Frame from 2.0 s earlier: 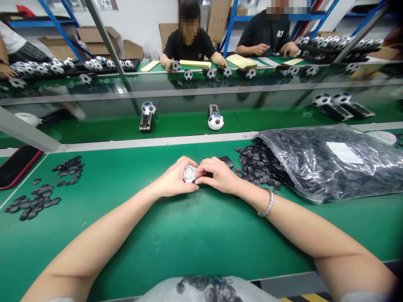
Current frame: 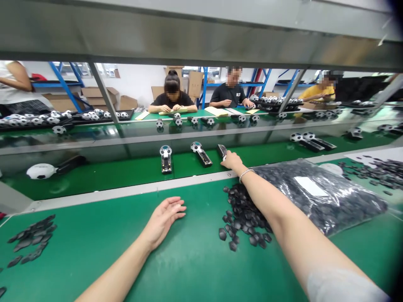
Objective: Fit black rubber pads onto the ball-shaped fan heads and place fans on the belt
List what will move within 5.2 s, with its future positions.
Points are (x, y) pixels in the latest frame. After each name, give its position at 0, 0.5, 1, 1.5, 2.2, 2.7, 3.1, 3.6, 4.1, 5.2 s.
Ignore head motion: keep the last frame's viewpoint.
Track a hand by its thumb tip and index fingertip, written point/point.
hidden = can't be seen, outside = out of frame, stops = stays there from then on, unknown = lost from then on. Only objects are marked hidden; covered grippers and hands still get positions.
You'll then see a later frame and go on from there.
soccer-ball handheld fan: (225, 154) (213, 236) (196, 230) (195, 224) (196, 234) (198, 233) (201, 228) (196, 225) (189, 225) (192, 228)
left hand: (181, 205)/(181, 199) (198, 233)/(199, 198) (189, 232)/(187, 210) (184, 230)/(183, 201) (188, 236)/(191, 210) (200, 235)/(196, 207) (199, 234)/(197, 209) (181, 223)/(196, 205) (195, 239)/(197, 209) (195, 243)/(200, 213)
right hand: (221, 163)/(228, 153) (213, 232)/(195, 204) (230, 213)/(228, 214) (220, 211)/(217, 210) (206, 217)/(202, 219) (200, 231)/(202, 225) (199, 230)/(197, 212) (228, 192)/(225, 192) (206, 229)/(203, 231) (222, 219)/(221, 216)

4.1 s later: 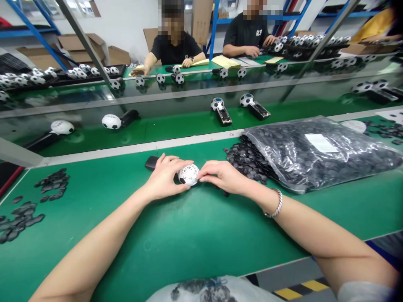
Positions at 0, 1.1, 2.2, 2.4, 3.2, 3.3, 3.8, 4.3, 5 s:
soccer-ball handheld fan: (179, 172) (182, 171) (187, 171) (186, 171) (188, 170) (188, 171) (183, 167) (179, 165) (173, 160)
left hand: (191, 187)/(194, 164) (190, 190)/(196, 167) (196, 193)/(200, 173) (196, 190)/(199, 173) (195, 186)/(201, 174) (194, 188)/(200, 175) (182, 186)/(181, 168) (177, 184)/(175, 164) (168, 177)/(168, 158)
right hand: (201, 180)/(198, 181) (218, 173)/(217, 170) (200, 183)/(199, 184) (196, 184)/(197, 184) (194, 183)/(200, 179) (198, 175)/(203, 172) (198, 169)/(195, 170) stops

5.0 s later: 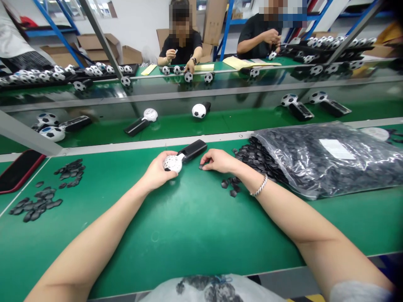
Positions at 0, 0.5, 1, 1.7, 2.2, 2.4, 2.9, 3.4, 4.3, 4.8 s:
soccer-ball handheld fan: (183, 158) (186, 161) (191, 169) (191, 168) (188, 170) (189, 168) (188, 168) (194, 158) (234, 110) (234, 110)
soccer-ball handheld fan: (142, 121) (142, 121) (142, 121) (142, 121) (142, 121) (142, 121) (142, 121) (142, 121) (193, 129) (193, 171)
black rubber pad: (201, 166) (199, 169) (190, 177) (194, 176) (192, 173) (186, 178) (187, 178) hidden hidden hidden
left hand: (176, 173)/(177, 156) (179, 178)/(181, 159) (183, 184)/(190, 164) (184, 184)/(191, 165) (183, 185)/(190, 164) (188, 185)/(191, 165) (188, 181)/(191, 165) (182, 146)/(185, 141) (184, 148)/(186, 138) (187, 186)/(187, 160)
right hand: (203, 170)/(201, 167) (199, 173)/(197, 170) (193, 179)/(190, 180) (200, 181)/(195, 188) (196, 172)/(193, 176) (194, 175)/(188, 180) (186, 177)/(188, 166) (206, 164)/(202, 150) (226, 164)/(228, 162) (229, 179)/(229, 180)

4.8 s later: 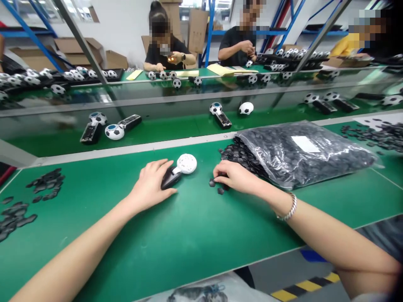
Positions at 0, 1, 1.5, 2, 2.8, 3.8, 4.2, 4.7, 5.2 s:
soccer-ball handheld fan: (178, 170) (182, 176) (183, 176) (185, 176) (184, 172) (182, 172) (182, 171) (185, 170) (188, 167)
black rubber pad: (213, 181) (195, 178) (194, 180) hidden hidden hidden hidden hidden hidden
left hand: (175, 187)/(174, 162) (187, 185)/(189, 161) (194, 183)/(190, 162) (182, 182)/(190, 162) (176, 177)/(195, 164) (191, 187)/(196, 163) (197, 186)/(192, 164) (195, 185)/(192, 166) (191, 190)/(196, 169)
right hand: (216, 177)/(216, 179) (198, 178)/(198, 180) (195, 179)/(196, 170) (211, 183)/(210, 179) (204, 180)/(200, 178) (201, 180)/(201, 182) (196, 181)/(200, 181) (196, 177)/(201, 173) (218, 152)/(218, 155)

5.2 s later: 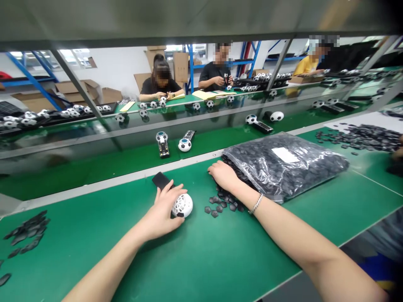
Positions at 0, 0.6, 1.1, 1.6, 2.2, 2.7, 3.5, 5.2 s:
soccer-ball handheld fan: (176, 197) (176, 195) (178, 193) (177, 191) (183, 191) (186, 194) (186, 195) (181, 138)
left hand: (184, 219)/(188, 195) (185, 218)/(186, 193) (185, 212)/(188, 189) (181, 211)/(183, 190) (177, 210)/(181, 190) (176, 213)/(183, 192) (182, 210)/(185, 195) unknown
right hand: (210, 173)/(210, 176) (188, 208)/(187, 210) (183, 210)/(189, 201) (210, 177)/(210, 176) (200, 189)/(196, 188) (190, 201)/(187, 203) (183, 207)/(185, 206) (210, 186)/(204, 177)

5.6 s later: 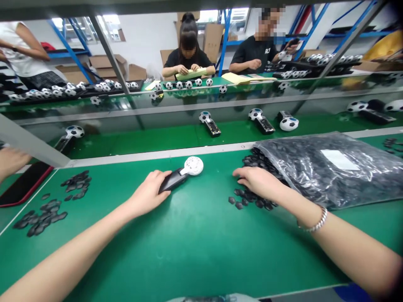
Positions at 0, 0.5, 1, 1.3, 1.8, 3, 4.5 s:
soccer-ball handheld fan: (183, 174) (197, 182) (201, 183) (201, 182) (201, 180) (184, 184) (184, 184)
left hand: (170, 190)/(172, 171) (198, 188)/(201, 165) (204, 193)/(205, 168) (210, 193)/(207, 169) (209, 190)/(207, 173) (270, 151)/(261, 147) (254, 147)/(258, 148)
right hand: (240, 179)/(233, 179) (222, 179)/(218, 179) (219, 186)/(216, 188) (212, 188)/(214, 187) (211, 187)/(215, 176) (279, 158)/(291, 149) (271, 152)/(264, 147)

